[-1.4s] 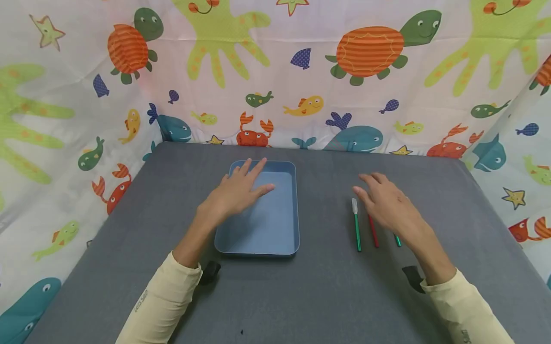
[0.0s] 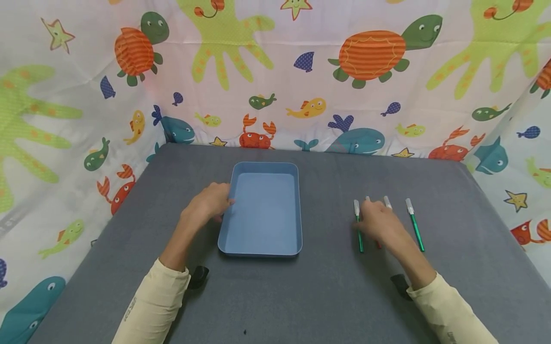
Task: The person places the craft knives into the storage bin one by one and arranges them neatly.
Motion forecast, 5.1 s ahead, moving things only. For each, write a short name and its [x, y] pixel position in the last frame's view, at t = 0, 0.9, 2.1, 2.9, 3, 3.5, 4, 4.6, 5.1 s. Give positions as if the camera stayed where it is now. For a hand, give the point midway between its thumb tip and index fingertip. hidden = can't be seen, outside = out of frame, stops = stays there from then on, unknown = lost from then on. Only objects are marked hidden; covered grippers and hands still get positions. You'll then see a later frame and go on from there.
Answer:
green craft knife with clear cap: [359, 226] [357, 219] [289, 207] [240, 227] [238, 228] [232, 228] stops
left hand: [236, 195] [231, 204] stops
right hand: [358, 225] [361, 222] [291, 208] [242, 225] [239, 228] [236, 231] [235, 233] [236, 233] [256, 217]

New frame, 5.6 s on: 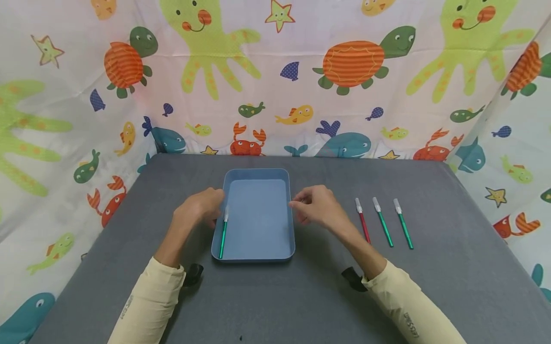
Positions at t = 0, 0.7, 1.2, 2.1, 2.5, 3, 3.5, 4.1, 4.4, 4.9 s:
green craft knife with clear cap: [383, 222] [383, 222] [383, 222] [378, 220] [380, 219] [378, 211] [361, 205] [322, 203] [304, 205] [275, 213]
right hand: [293, 206] [371, 209] [386, 219] [383, 225] [382, 224] [378, 219] [361, 207] [324, 205] [307, 206] [277, 215]

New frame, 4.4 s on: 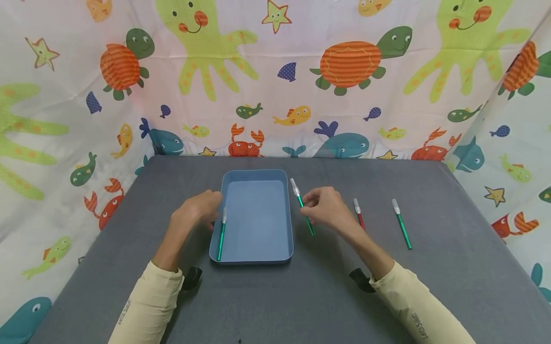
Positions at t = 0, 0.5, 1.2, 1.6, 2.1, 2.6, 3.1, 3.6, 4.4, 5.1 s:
green craft knife with clear cap: [302, 206] [273, 215] [246, 227] [236, 233] [226, 234] stops
right hand: [306, 207] [275, 217] [247, 227] [238, 227] [231, 230] [232, 232] [242, 227] [273, 216] [355, 205] [404, 214]

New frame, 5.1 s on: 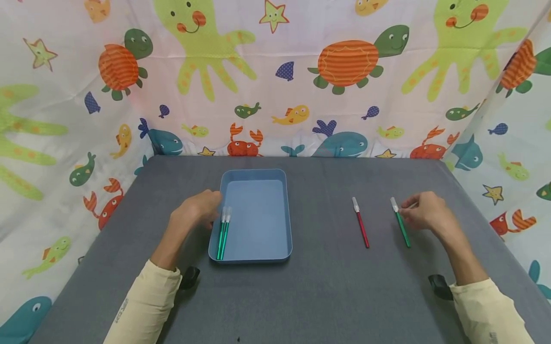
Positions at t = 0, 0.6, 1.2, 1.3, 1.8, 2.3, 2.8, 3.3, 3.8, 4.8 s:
green craft knife with clear cap: [400, 222] [399, 221] [394, 217] [392, 215] [375, 206] [362, 204] [359, 202] [348, 199] [309, 202] [243, 231]
right hand: [402, 212] [401, 223] [396, 223] [393, 220] [377, 209] [362, 205] [360, 204] [348, 201] [312, 203] [247, 228]

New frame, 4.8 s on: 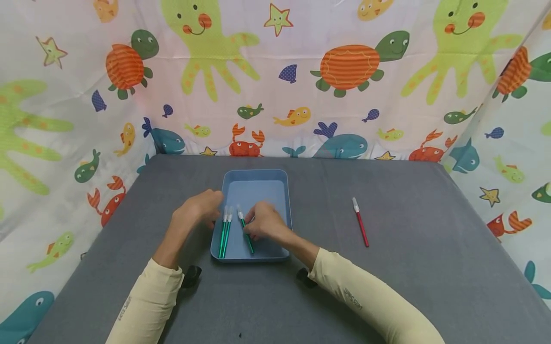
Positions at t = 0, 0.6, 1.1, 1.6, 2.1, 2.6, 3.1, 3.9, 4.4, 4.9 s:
green craft knife with clear cap: [245, 229] [232, 233] stops
right hand: [249, 227] [238, 233] [239, 231] [244, 218] [247, 217] [269, 205] [312, 197] [361, 211] [361, 222] [360, 223]

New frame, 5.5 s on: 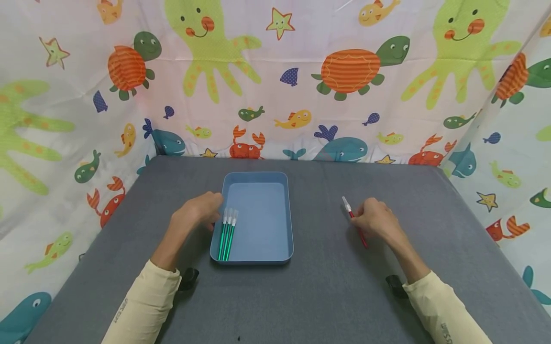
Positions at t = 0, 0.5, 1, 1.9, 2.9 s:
red craft knife with clear cap: [355, 222] [349, 219] [334, 215] [276, 221] [241, 234]
right hand: [356, 224] [350, 221] [335, 217] [278, 221] [244, 235]

